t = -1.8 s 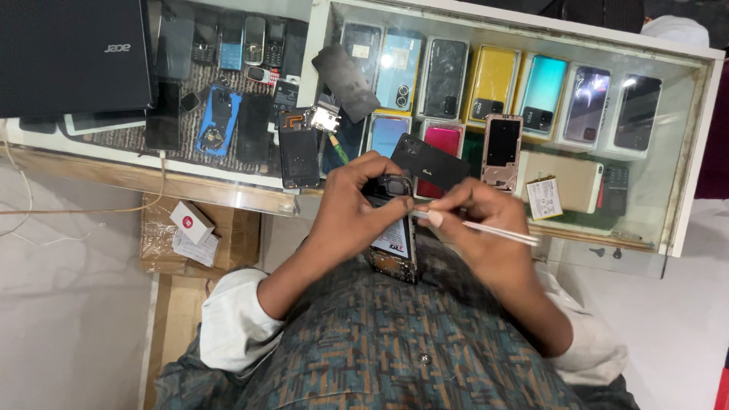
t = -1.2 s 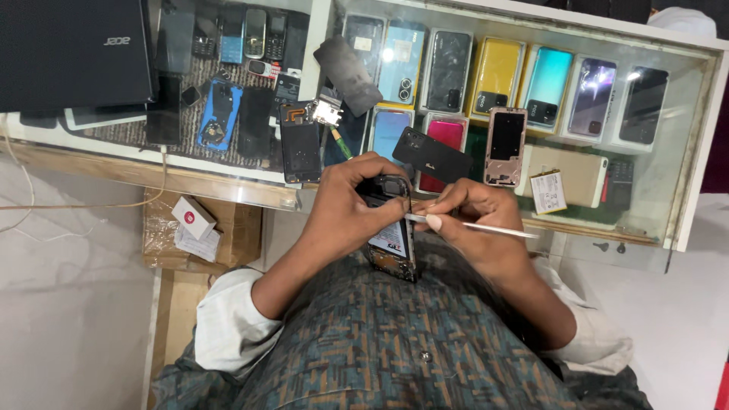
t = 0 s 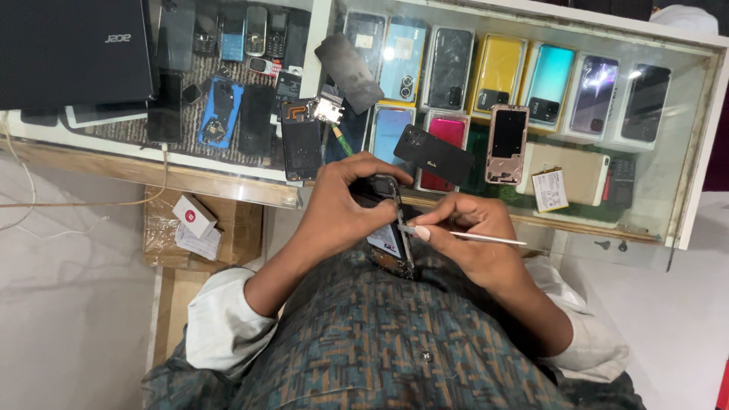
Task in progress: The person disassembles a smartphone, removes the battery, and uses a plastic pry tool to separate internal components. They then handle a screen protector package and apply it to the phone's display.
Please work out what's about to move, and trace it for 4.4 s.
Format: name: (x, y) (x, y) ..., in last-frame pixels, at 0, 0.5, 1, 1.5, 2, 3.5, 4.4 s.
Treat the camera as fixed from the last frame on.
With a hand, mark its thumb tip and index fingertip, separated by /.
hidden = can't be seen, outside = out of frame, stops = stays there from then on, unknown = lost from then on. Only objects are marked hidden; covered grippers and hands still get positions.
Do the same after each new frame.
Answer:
metal tweezers: (462, 235) (458, 265) (448, 287) (435, 297) (430, 280) (430, 274) (446, 241)
left hand: (390, 205)/(402, 182) (384, 203)/(400, 180) (378, 203)/(397, 185) (367, 203)/(390, 186) (359, 207)/(388, 195) (378, 192)/(398, 182) (383, 190)/(398, 179)
right hand: (422, 229)/(423, 224) (418, 247)/(421, 239) (413, 267)/(419, 258) (398, 268)/(402, 258) (387, 258)/(399, 252) (388, 239)/(408, 244) (398, 222)/(417, 227)

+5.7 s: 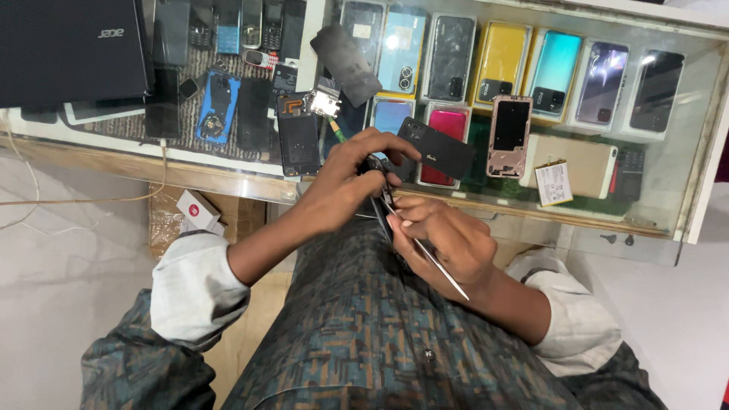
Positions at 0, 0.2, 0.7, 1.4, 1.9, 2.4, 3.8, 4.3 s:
opened smartphone chassis: (385, 205) (386, 210) (397, 215) (398, 218) (395, 211) (399, 211) (421, 205) (428, 202)
metal tweezers: (431, 256) (435, 270) (456, 255) (453, 256) (474, 270) (459, 220) hidden hidden
phone battery with white label: hidden hidden (388, 225) (387, 223) (386, 221) (386, 208) (375, 206) (375, 198)
left hand: (380, 181)/(412, 157) (387, 180)/(404, 147) (392, 198)/(392, 122) (401, 205)/(369, 130) (397, 200)/(393, 146) (401, 210)/(403, 139) (370, 196)/(402, 133) (374, 173)/(392, 176)
right hand: (388, 218)/(409, 226) (395, 240)/(413, 241) (411, 237)/(421, 239) (408, 238)/(420, 242) (429, 247)/(442, 252) (417, 233)/(421, 178) (416, 197)/(412, 179) (430, 186)/(420, 170)

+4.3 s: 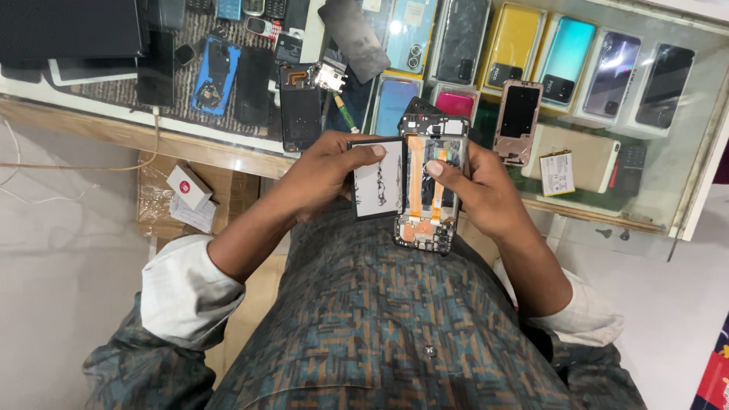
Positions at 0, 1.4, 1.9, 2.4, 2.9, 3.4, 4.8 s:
opened smartphone chassis: (432, 184) (451, 177) (454, 178) (452, 180) (483, 163) (462, 148) (419, 131)
metal tweezers: hidden (499, 168) (501, 173) (500, 175) (529, 156) (507, 137) (458, 134)
phone battery with white label: (377, 178) (328, 172) (317, 170) (322, 165) (322, 157) (338, 161) (256, 117)
left hand: (378, 151)/(396, 156) (339, 151)/(338, 147) (322, 147)/(324, 145) (325, 141)/(333, 140) (322, 149)/(325, 132) (312, 146)/(345, 122) (261, 133)/(238, 61)
right hand: (435, 167)/(425, 151) (479, 153)/(464, 141) (479, 170)/(465, 148) (485, 158)/(462, 149) (506, 144)/(496, 138) (483, 129)/(477, 124) (438, 123)/(433, 119)

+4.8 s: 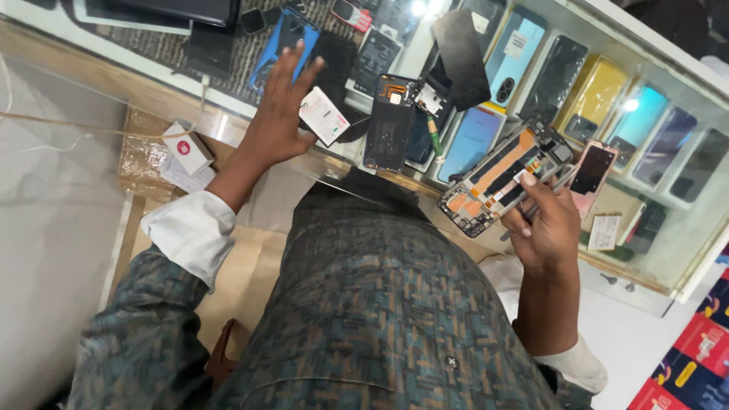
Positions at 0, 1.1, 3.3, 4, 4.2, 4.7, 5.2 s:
opened smartphone chassis: (506, 178) (542, 181) (557, 221) (535, 209) (527, 209) (496, 204) (494, 203)
metal tweezers: (549, 194) (586, 181) (607, 232) (578, 218) (576, 218) hidden hidden
phone battery with white label: (323, 116) (297, 104) hidden (355, 170) (326, 148) (309, 113) (311, 106)
left hand: (321, 131)/(324, 53) (293, 57)/(285, 61) unknown
right hand: (530, 176)/(523, 170) (565, 175)/(558, 172) (586, 216)/(571, 207) (563, 204)/(554, 195) (556, 204)/(549, 198) (523, 198)/(514, 194) (530, 192)/(516, 192)

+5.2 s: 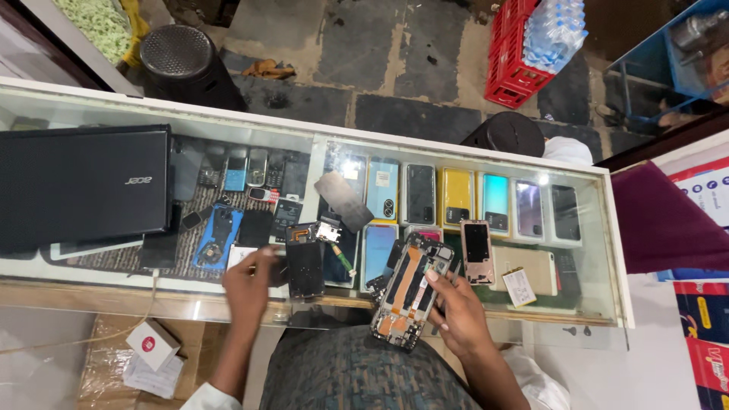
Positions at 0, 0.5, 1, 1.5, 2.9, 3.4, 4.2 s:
opened smartphone chassis: (412, 292) (426, 256) (420, 253) (412, 281) (408, 286) (412, 289) (413, 292)
metal tweezers: hidden hidden (499, 273) hidden (442, 367) (433, 371) hidden
left hand: (272, 250)/(278, 247) (391, 272)/(394, 260) (346, 247)/(380, 241) (342, 247)/(422, 236) (352, 229)/(429, 240) (360, 247)/(428, 248) (363, 234)/(429, 247)
right hand: (433, 273)/(425, 277) (455, 263)/(451, 263) (475, 269)/(465, 257) (472, 280)/(485, 264) (424, 307)/(427, 305) (418, 315)/(428, 314) (419, 310)/(416, 305)

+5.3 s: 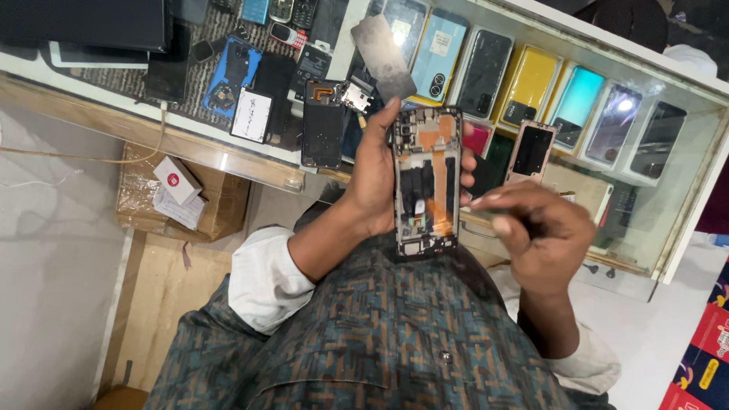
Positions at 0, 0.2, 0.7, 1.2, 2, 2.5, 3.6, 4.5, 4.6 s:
opened smartphone chassis: (427, 182) (438, 193) (452, 213) (455, 211) (449, 220) (436, 229) (545, 238) (534, 227) (526, 219)
metal tweezers: hidden hidden (521, 170) (519, 166) (523, 194) (577, 195) hidden (649, 231) (649, 231)
left hand: (391, 100)/(470, 129) (407, 118)/(480, 138) (431, 164)/(494, 185) (438, 184)/(495, 190) (416, 140)/(469, 159) (408, 142)/(485, 185) (527, 229)/(540, 239) (543, 248)/(521, 237) (528, 231)/(501, 234)
right hand: (482, 218)/(491, 198) (486, 191)/(505, 187) (467, 214)/(487, 161) (469, 221)/(486, 164) (477, 209)/(486, 170) (576, 192)/(582, 183) (551, 245)/(580, 251) (539, 230)/(557, 232) (529, 222)/(549, 227)

